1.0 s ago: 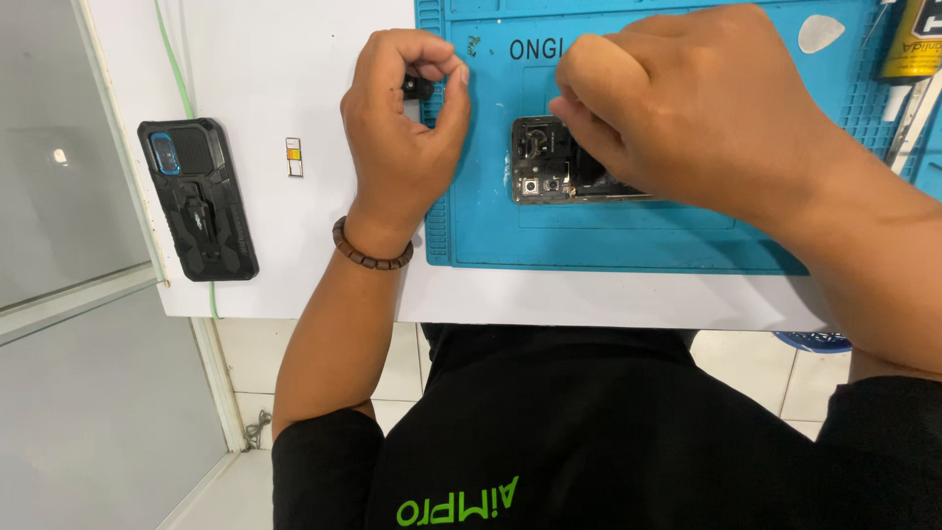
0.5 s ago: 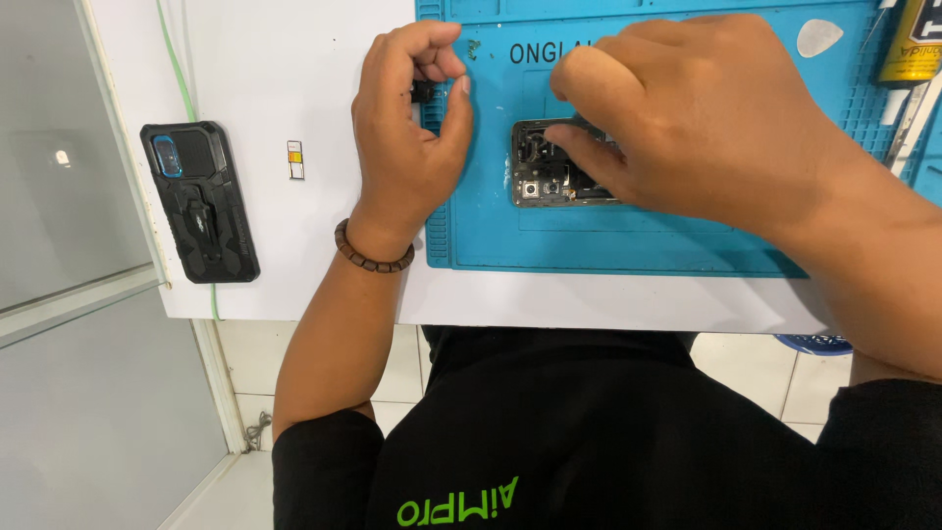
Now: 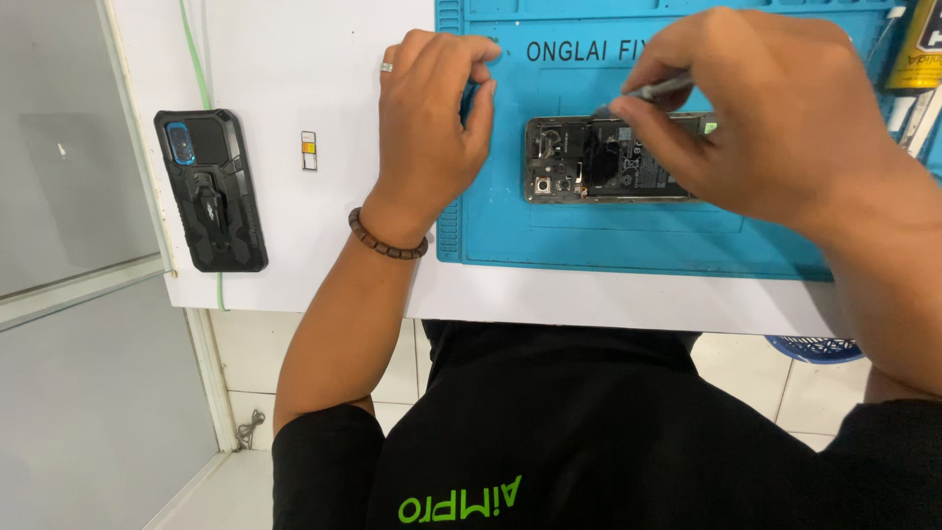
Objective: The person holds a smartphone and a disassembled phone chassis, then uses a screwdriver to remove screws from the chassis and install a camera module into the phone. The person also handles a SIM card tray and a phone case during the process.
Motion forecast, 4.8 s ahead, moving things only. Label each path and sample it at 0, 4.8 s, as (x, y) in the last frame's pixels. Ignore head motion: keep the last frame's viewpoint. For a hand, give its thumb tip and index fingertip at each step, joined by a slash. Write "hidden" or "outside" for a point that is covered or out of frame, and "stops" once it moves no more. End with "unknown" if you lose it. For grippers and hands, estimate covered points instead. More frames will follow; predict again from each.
left hand: (480, 82)/(497, 60) (517, 142)/(531, 135)

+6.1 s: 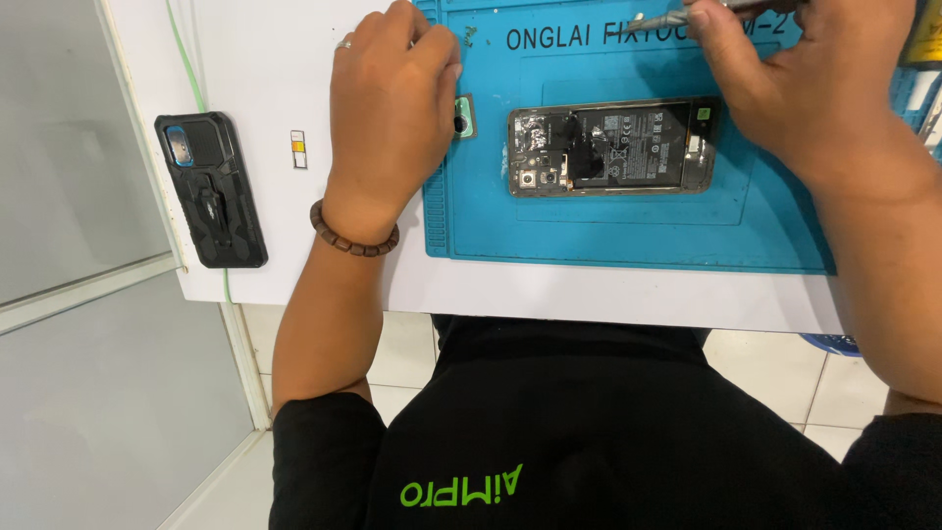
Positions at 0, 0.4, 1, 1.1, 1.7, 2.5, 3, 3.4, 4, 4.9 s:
silver precision screwdriver: hidden (687, 13) (697, 10) (717, 19) (676, 104) (651, 125) (605, 127) (574, 140) hidden hidden
left hand: (439, 65)/(439, 69) (411, 81)/(443, 78) (474, 80)/(471, 65) (492, 99)/(483, 66) (516, 122)/(497, 85) (523, 123)/(501, 90) (452, 89)/(450, 63) (443, 76)/(449, 71) (451, 78)/(453, 71) (475, 36)/(477, 46)

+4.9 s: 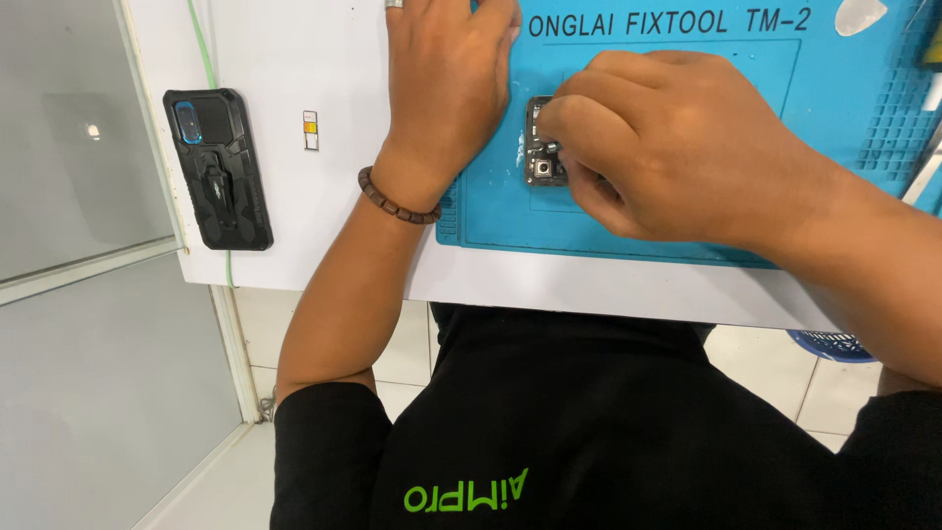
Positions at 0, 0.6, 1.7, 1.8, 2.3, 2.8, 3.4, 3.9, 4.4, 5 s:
silver precision screwdriver: hidden hidden (584, 127) (636, 67) (638, 57) (585, 103) (593, 151) hidden hidden hidden
left hand: (500, 20)/(502, 30) (487, 59)/(479, 24) (494, 83)/(468, 22) (491, 83)/(468, 25) (491, 90)/(482, 41) (490, 81)/(472, 43) (444, 53)/(444, 23) (460, 57)/(464, 37) (454, 64)/(460, 53) (465, 124)/(455, 64)
right hand: (563, 131)/(570, 134) (572, 130)/(566, 131) (551, 122)/(578, 118) (581, 79)/(634, 64) (596, 69)/(672, 35) (579, 104)/(623, 132) (572, 157)/(577, 139) (566, 162)/(568, 153) (540, 185)/(551, 166) (526, 185)/(566, 172)

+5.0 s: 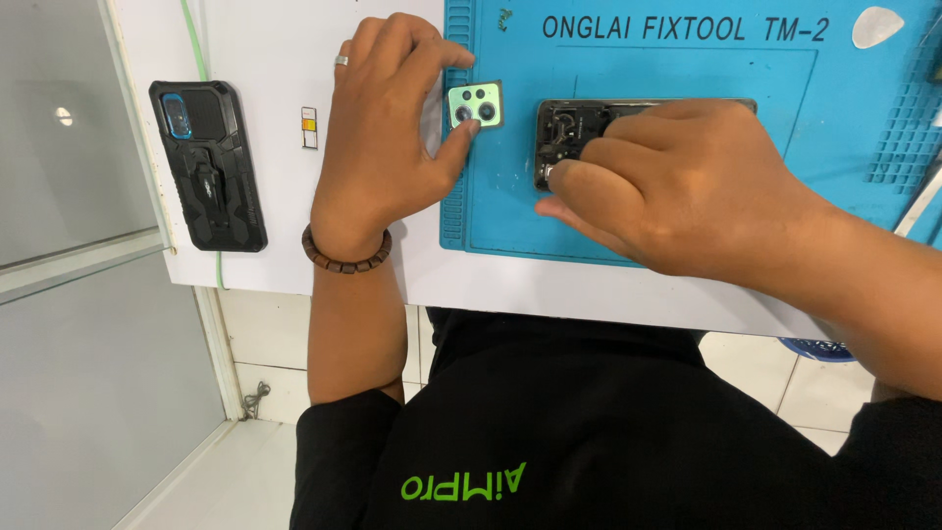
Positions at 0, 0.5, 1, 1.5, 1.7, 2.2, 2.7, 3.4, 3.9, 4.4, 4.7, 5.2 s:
silver precision screwdriver: hidden hidden hidden hidden hidden (684, 102) (622, 136) (625, 131) (685, 89) (659, 100) (646, 108) hidden
green camera module cover: (474, 105) (475, 104) (474, 106) (482, 105) (486, 104) (537, 110) (558, 123) (552, 120) (573, 104) (558, 109) (551, 113) (571, 137)
left hand: (476, 127)/(468, 65) (486, 131)/(473, 87) (487, 130)/(480, 60) (476, 121)/(487, 66) (475, 116)/(489, 66) (523, 119)/(514, 85) (531, 108)/(527, 109) (495, 95)/(499, 119) (417, 42)/(383, 20) (504, 117)/(511, 124) (496, 110)/(501, 124) (509, 113)/(518, 117)
right hand: (541, 194)/(583, 182) (558, 174)/(577, 177) (554, 188)/(571, 173) (556, 170)/(585, 174) (543, 181)/(572, 161) (667, 94)/(642, 57) (586, 121)/(612, 116) (590, 112)/(612, 111) (620, 86)/(639, 93) (603, 97)/(616, 95) (578, 120)/(604, 70) (582, 159)/(602, 106)

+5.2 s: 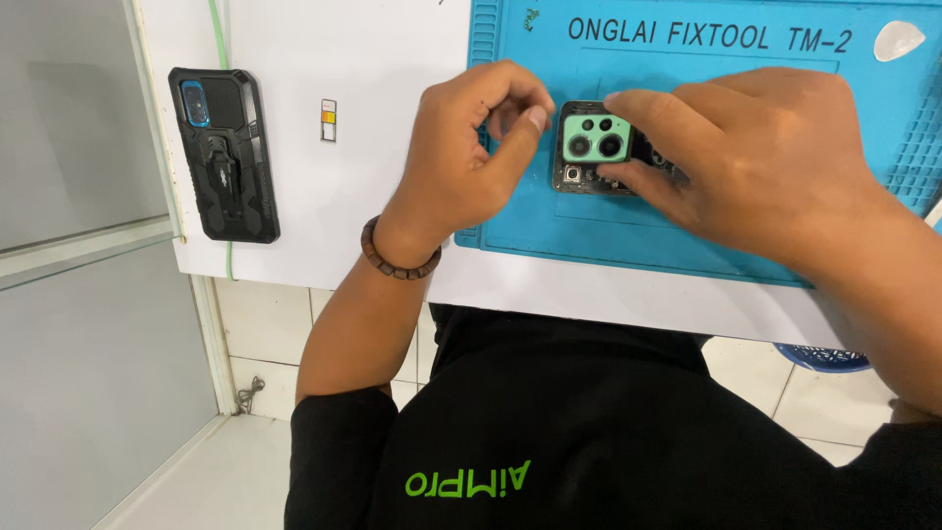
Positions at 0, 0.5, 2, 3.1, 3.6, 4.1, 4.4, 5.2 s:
silver precision screwdriver: hidden hidden (788, 168) (793, 173) (778, 172) (778, 171) (774, 177) (793, 150)
green camera module cover: (596, 138) (583, 172) (586, 165) (587, 167) (586, 163) (585, 167) (586, 168) (604, 165)
left hand: (536, 113)/(544, 117) (546, 158)/(556, 96) (581, 167)/(568, 94) (583, 146)/(576, 101) (585, 201)/(584, 172) (580, 212)/(574, 174) (589, 224)/(574, 174) (518, 77)/(517, 63)
right hand: (601, 162)/(624, 110) (596, 193)/(618, 147) (632, 197)/(601, 167) (630, 207)/(610, 184) (639, 203)/(609, 181) (626, 205)/(606, 183) (639, 203)/(611, 184) (788, 129)/(759, 93)

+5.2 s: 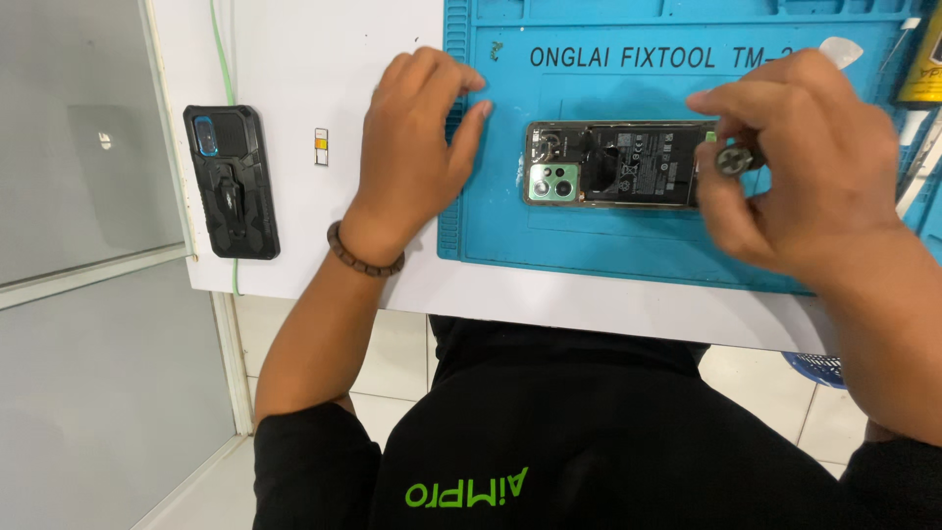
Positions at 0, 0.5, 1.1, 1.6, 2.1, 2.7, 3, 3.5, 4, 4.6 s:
silver precision screwdriver: (733, 158) (839, 71) (822, 45) (814, 91) (780, 128) (797, 121) (813, 109) (792, 119) (774, 140) (747, 140)
left hand: (480, 101)/(479, 89) (478, 61)/(488, 61) (517, 61)/(516, 66) (609, 116)/(604, 63) (606, 113)/(600, 75) (647, 152)/(646, 82) (589, 92)/(582, 27) (549, 58)/(549, 14) (511, 38)/(516, 18) (485, 57)/(478, 56)
right hand: (729, 139)/(696, 107) (811, 46)/(799, 18) (802, 20)/(806, 39) (787, 96)/(904, 62) (746, 129)/(848, 117) (753, 118)/(859, 92) (767, 111)/(796, 112) (759, 121)/(763, 129) (712, 140)/(783, 115) (738, 123)/(758, 123)

